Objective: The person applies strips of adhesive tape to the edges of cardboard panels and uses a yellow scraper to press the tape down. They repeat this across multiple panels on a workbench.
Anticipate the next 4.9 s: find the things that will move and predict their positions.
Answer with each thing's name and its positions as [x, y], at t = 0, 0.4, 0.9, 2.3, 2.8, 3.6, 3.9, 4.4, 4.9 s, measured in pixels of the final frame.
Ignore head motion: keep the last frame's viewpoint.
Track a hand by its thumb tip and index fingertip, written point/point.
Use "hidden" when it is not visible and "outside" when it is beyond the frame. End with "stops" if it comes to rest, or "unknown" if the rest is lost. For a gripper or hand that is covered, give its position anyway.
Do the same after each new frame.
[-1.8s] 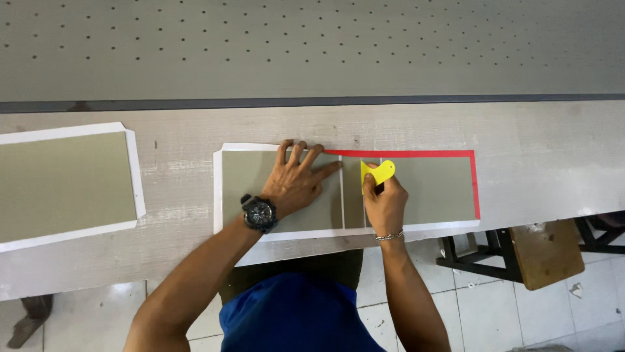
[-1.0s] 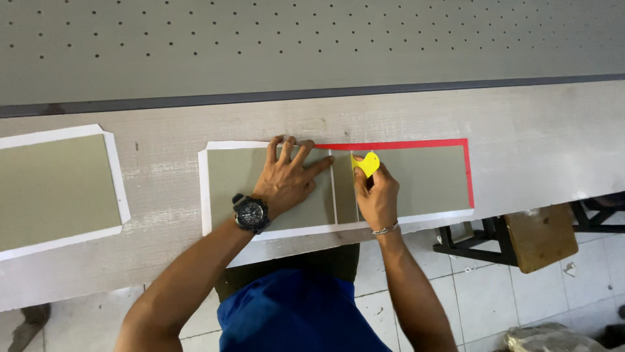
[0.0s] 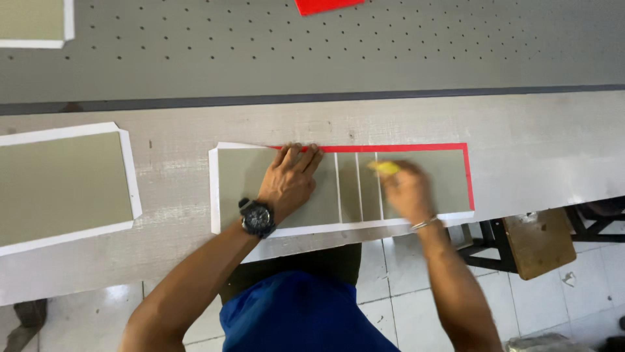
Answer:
yellow plastic scraper: [384, 167] [358, 148] [414, 153] [320, 146] [308, 145] [514, 212] [529, 230] [478, 139] [509, 213]
red-backed cardboard panel: [344, 188] [344, 188] [368, 189] [385, 185] [389, 188] [389, 189] [381, 199] [360, 197] [362, 193]
left hand: [309, 175]/[320, 152] [307, 185]/[317, 156] [303, 185]/[289, 148] [313, 215]/[302, 187] [310, 206]/[304, 192] [406, 198]/[402, 146] [397, 196]/[392, 152] [375, 184]/[366, 142] [378, 174]/[366, 154]
right hand: [389, 171]/[383, 165] [367, 164]/[363, 158] [408, 155]/[407, 152] [320, 151]/[307, 145] [307, 152]/[314, 144] [509, 211]/[524, 215] [519, 229]/[522, 236] [481, 139]/[479, 137] [500, 214]/[502, 212]

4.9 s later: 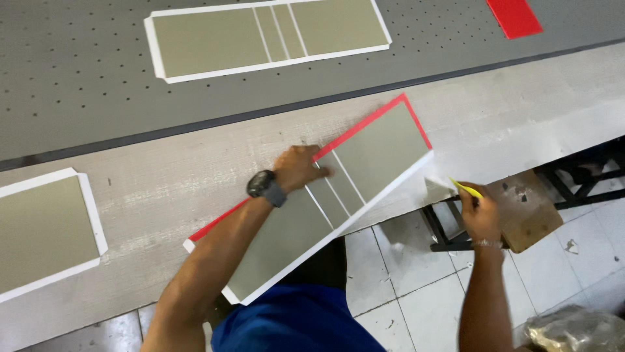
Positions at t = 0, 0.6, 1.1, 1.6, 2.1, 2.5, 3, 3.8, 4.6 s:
yellow plastic scraper: [467, 189] [470, 186] [327, 227] [428, 191] [416, 187] [413, 166] [402, 157] [423, 205] [386, 136]
red-backed cardboard panel: [320, 196] [267, 200] [273, 215] [275, 209] [270, 209] [271, 207] [271, 207] [258, 217] [259, 216]
left hand: [330, 174]/[318, 158] [288, 246]/[294, 249] [318, 186]/[323, 179] [355, 168]/[361, 160] [380, 167]/[398, 151] [384, 156]/[385, 159] [364, 133]/[372, 132] [374, 157]/[373, 159] [337, 185]/[314, 158]
right hand: [459, 192]/[461, 190] [464, 188]/[469, 187] [331, 231]/[331, 228] [425, 195]/[427, 195] [413, 193]/[420, 197] [407, 180]/[411, 175] [393, 157]/[393, 157] [415, 207]/[415, 205] [379, 146]/[383, 144]

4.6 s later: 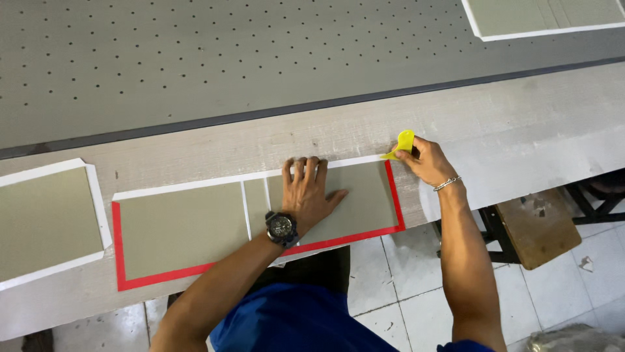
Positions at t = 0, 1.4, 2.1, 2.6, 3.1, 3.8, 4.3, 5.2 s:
yellow plastic scraper: [401, 145] [374, 189] [357, 174] [361, 149] [360, 174] [433, 143] [324, 159] [326, 190]
red-backed cardboard panel: [264, 218] [272, 205] [272, 205] [307, 198] [301, 197] [301, 197] [301, 197] [352, 194]
left hand: [346, 193]/[323, 163] [343, 202]/[340, 171] [325, 191]/[328, 171] [321, 192]/[310, 159] [317, 193]/[309, 163] [309, 191]/[305, 173] [288, 182]/[280, 157] [320, 194]/[307, 165]
right hand: [393, 155]/[398, 152] [383, 193]/[375, 187] [358, 178]/[360, 173] [353, 156]/[349, 151] [364, 180]/[353, 170] [426, 147]/[428, 142] [325, 162]/[330, 162] [336, 193]/[322, 190]

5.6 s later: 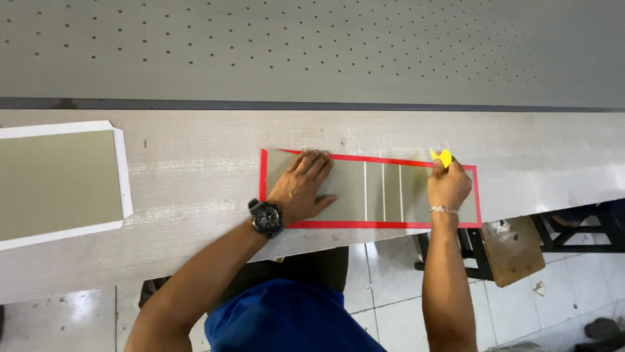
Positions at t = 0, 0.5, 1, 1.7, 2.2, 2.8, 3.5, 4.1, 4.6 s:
yellow plastic scraper: [442, 157] [340, 167] [307, 165] [286, 186] [300, 144] [506, 193] [485, 109] [365, 65] [425, 176]
red-backed cardboard panel: [377, 193] [377, 193] [376, 192] [377, 194] [377, 194] [377, 194] [385, 55] outside outside
red-backed cardboard panel: [59, 183] [59, 183] [59, 183] [59, 183] [59, 183] [59, 183] outside [140, 173] [363, 171]
left hand: [334, 200]/[332, 163] [325, 192]/[327, 164] [292, 180]/[285, 152] [280, 185]/[261, 145] [279, 185]/[269, 151] [280, 183]/[268, 151] [51, 171]/outside [218, 209]/[186, 178] [394, 177]/[383, 174]
right hand: [433, 163]/[435, 161] [341, 169]/[343, 165] [315, 169]/[304, 165] [295, 182]/[287, 180] [302, 150]/[309, 143] [501, 188]/[502, 193] [498, 116]/[494, 111] [369, 69]/[369, 67] [422, 174]/[421, 170]

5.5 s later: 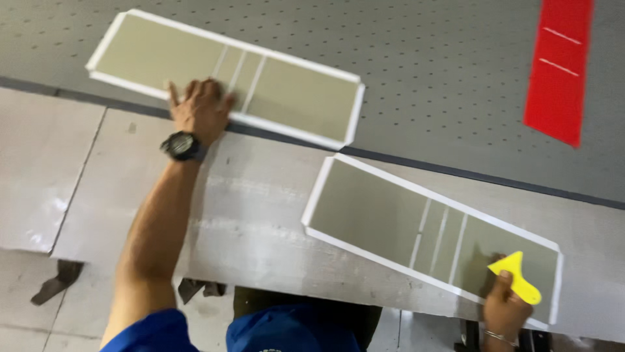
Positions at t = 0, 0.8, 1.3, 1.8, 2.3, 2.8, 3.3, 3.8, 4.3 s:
yellow plastic scraper: [515, 276] [471, 286] [557, 337] [532, 323] [515, 276] [545, 276] [532, 297] [557, 295] [528, 247]
red-backed cardboard panel: [436, 239] [436, 239] [366, 257] [357, 261] [373, 260] [373, 260] [375, 258] [366, 256] [367, 259]
red-backed cardboard panel: [232, 78] [189, 143] [171, 170] stops
right hand: [508, 273]/[497, 288] [466, 288]/[466, 270] [544, 329]/[552, 327] [526, 316]/[526, 320] [505, 281]/[513, 285] [532, 272]/[534, 265] [518, 292]/[518, 291] [549, 301]/[561, 295] [521, 252]/[524, 246]

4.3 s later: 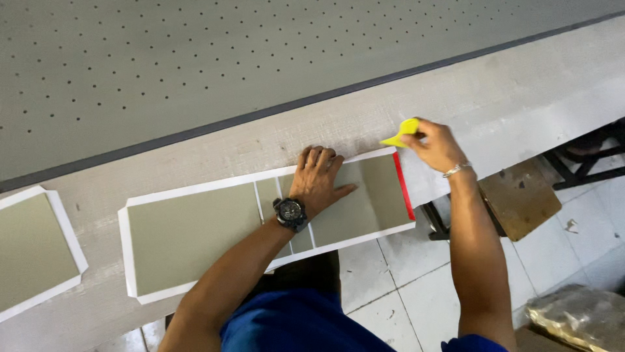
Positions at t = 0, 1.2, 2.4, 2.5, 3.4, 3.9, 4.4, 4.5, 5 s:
yellow plastic scraper: [402, 133] [391, 139] [370, 174] [385, 175] [387, 154] [312, 166] [282, 171] [286, 186] [369, 137]
red-backed cardboard panel: [275, 220] [275, 220] [274, 220] [274, 223] [298, 198] stops
left hand: [354, 188]/[342, 158] [355, 189]/[343, 171] [313, 211]/[306, 170] [296, 208]/[282, 163] [313, 197]/[307, 163] [303, 195]/[298, 166] [270, 202]/[250, 169] [269, 202]/[249, 172] [256, 217]/[243, 184]
right hand: [398, 141]/[400, 134] [391, 142]/[393, 136] [368, 176]/[373, 174] [382, 173]/[386, 171] [378, 158]/[380, 157] [314, 171]/[311, 166] [294, 173]/[280, 168] [297, 188]/[280, 184] [367, 149]/[368, 142]

